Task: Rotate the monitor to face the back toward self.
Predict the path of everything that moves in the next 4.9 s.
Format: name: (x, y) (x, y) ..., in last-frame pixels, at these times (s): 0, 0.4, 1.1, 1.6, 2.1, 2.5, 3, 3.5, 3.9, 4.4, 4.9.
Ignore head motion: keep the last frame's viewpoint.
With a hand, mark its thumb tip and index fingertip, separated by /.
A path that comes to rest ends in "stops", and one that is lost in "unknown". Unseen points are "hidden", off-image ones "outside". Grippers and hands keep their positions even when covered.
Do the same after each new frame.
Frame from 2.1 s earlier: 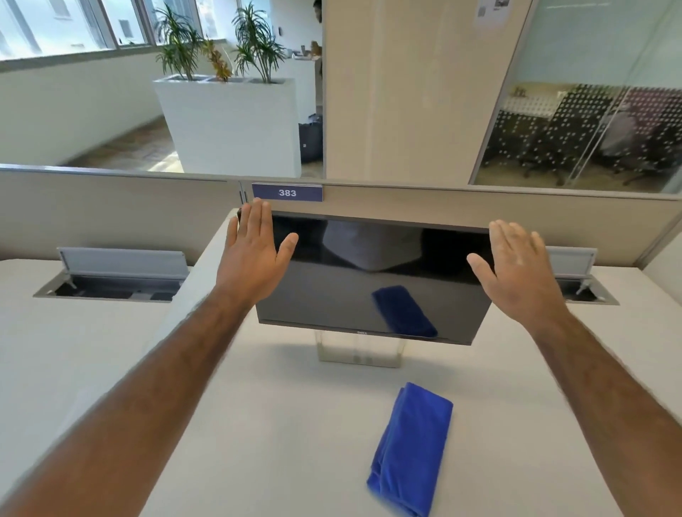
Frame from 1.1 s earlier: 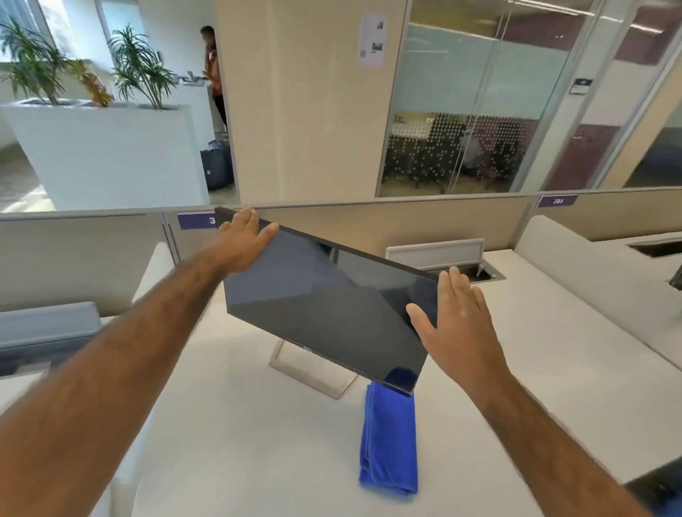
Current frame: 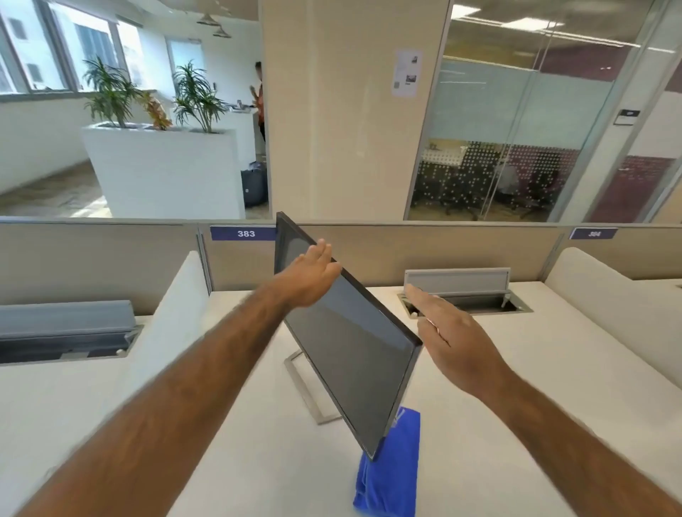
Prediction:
black Dell monitor: (341, 336) (366, 323) (359, 306) (348, 323) (345, 315) (346, 312) (333, 316) (331, 310) (327, 310) (319, 310) (316, 311)
left hand: (337, 263)/(327, 245) (435, 306)/(378, 278) (424, 309)/(389, 282) (378, 339)/(367, 291) (388, 334)/(343, 294) (396, 335)/(343, 302) (345, 335)/(282, 301) (339, 326)/(266, 304) (318, 330)/(238, 294) (269, 332)/(218, 285) (253, 328)/(183, 295)
right hand: (422, 318)/(407, 286) (376, 268)/(345, 231) (349, 257)/(309, 240) (348, 260)/(313, 237) (344, 260)/(316, 233) (345, 255)/(317, 229) (345, 257)/(324, 231) (356, 251)/(334, 222) (357, 257)/(339, 224) (360, 261)/(346, 230) (376, 248)/(360, 225)

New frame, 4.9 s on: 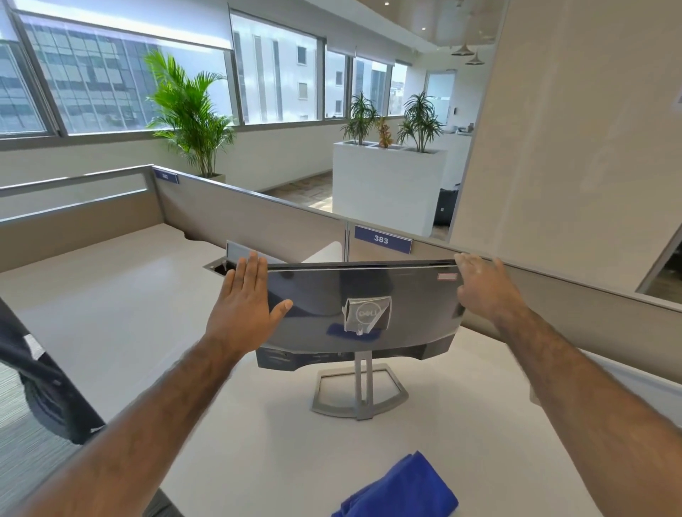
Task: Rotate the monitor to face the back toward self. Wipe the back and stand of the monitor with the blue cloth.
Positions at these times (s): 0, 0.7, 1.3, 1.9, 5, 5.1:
black Dell monitor: (360, 316) (374, 310) (368, 308) (363, 308) (370, 300) (369, 298)
blue cloth: (402, 490) (402, 490) (402, 490) (402, 490) (452, 324) (435, 311)
left hand: (289, 298)/(260, 255) (301, 276)/(286, 238) (307, 269)/(298, 231) (305, 269)/(299, 230) (272, 228)/(297, 239) (272, 232)/(299, 239)
right hand: (466, 284)/(459, 254) (482, 310)/(486, 273) (479, 327)/(491, 288) (477, 329)/(492, 290) (444, 309)/(485, 326) (417, 297)/(458, 306)

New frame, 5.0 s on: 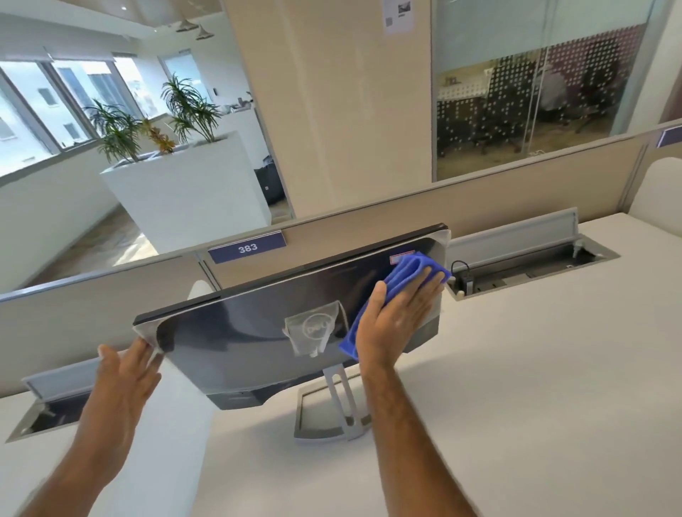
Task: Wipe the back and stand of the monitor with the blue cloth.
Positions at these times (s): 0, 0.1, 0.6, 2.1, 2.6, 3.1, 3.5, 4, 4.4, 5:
black Dell monitor: (307, 325) (306, 324) (307, 323) (260, 348) (245, 371) (277, 346) (294, 332) (304, 326) (286, 337) (281, 338)
blue cloth: (396, 288) (375, 287) (314, 314) (203, 365) (237, 403) (286, 391) (329, 482) (269, 435) (254, 412) (243, 438)
left hand: (101, 340)/(152, 319) (106, 348)/(156, 318) (86, 347)/(146, 327) (99, 353)/(148, 328) (68, 366)/(122, 334) (104, 354)/(145, 333) (98, 354)/(141, 330) (101, 346)/(149, 327) (96, 358)/(149, 328) (96, 356)/(147, 324)
right hand: (381, 280)/(424, 269) (350, 286)/(393, 267) (289, 331)/(305, 291) (219, 368)/(171, 354) (236, 422)/(193, 413) (280, 416)/(246, 407) (318, 441)/(305, 415) (297, 415)/(316, 394) (278, 397)/(309, 376) (260, 410)/(277, 382)

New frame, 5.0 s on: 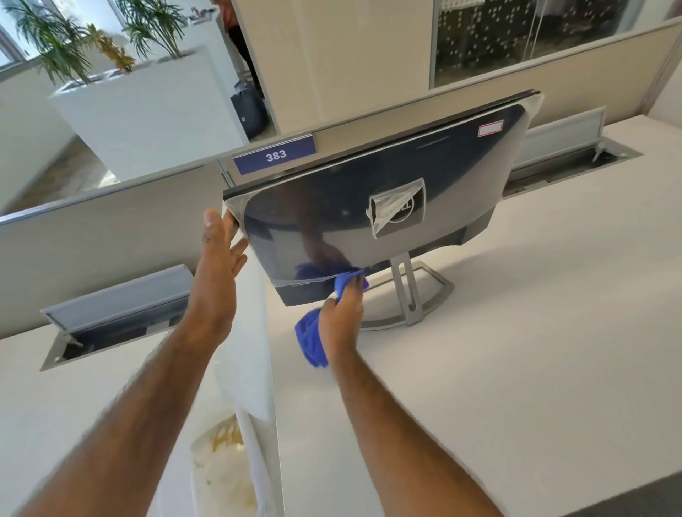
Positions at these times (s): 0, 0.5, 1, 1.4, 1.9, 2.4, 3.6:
blue cloth: (323, 323) (372, 322) (388, 342) (425, 365) (453, 352) (450, 290) (467, 326)
right hand: (333, 300)/(344, 275) (361, 307)/(373, 283) (374, 347)/(353, 315) (417, 340)/(395, 322) (440, 341)/(423, 315) (438, 291)/(428, 258) (445, 330)/(426, 296)

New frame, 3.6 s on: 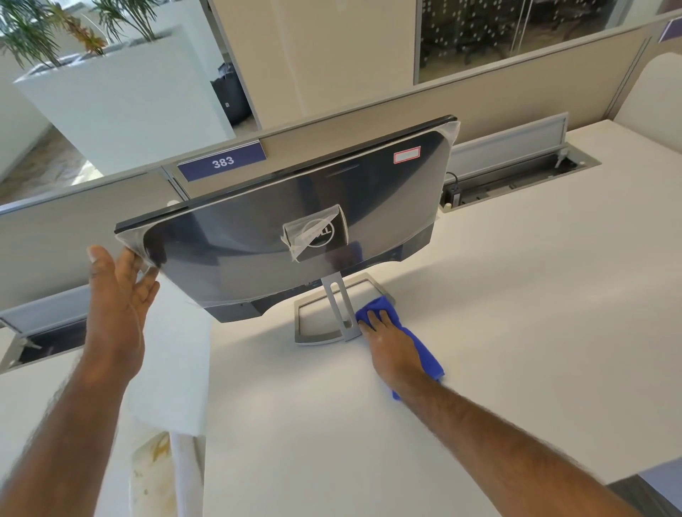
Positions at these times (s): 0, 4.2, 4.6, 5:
blue cloth: (401, 343) (359, 309) (372, 367) (370, 362)
left hand: (97, 252)/(137, 239) (108, 265)/(122, 248) (104, 254)/(137, 242) (102, 250)/(139, 236)
right hand: (380, 347)/(363, 313) (347, 324)/(355, 285) (355, 381)/(347, 356) (355, 370)/(353, 343)

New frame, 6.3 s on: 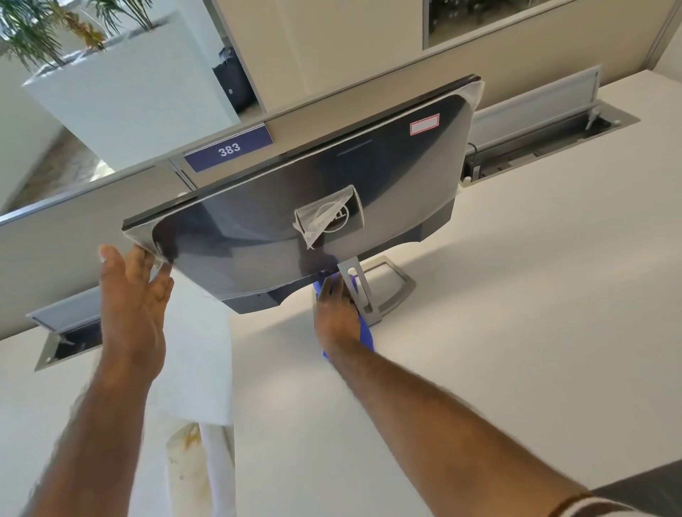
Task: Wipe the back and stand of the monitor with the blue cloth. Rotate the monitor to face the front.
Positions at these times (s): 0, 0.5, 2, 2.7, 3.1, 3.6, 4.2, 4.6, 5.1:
black Dell monitor: (322, 209) (321, 206) (320, 212) (315, 219) (320, 222) (311, 230) (325, 223) (335, 219) (333, 216)
blue cloth: (346, 320) (341, 328) (429, 334) (538, 347) (535, 360) (537, 339) stops
left hand: (108, 253)/(146, 237) (107, 251)/(149, 236) (106, 256)/(146, 238) (120, 255)/(145, 236) (162, 234)/(111, 209) (192, 232)/(150, 198) (183, 251)/(142, 209) (194, 275)/(146, 228) (219, 288)/(179, 248)
right hand: (328, 306)/(338, 273) (320, 341)/(309, 312) (405, 333)/(390, 298) (481, 341)/(501, 318) (476, 310)/(493, 291) (423, 152)/(452, 89) (417, 135)/(437, 87) (416, 125)/(428, 81) (377, 90)/(383, 73)

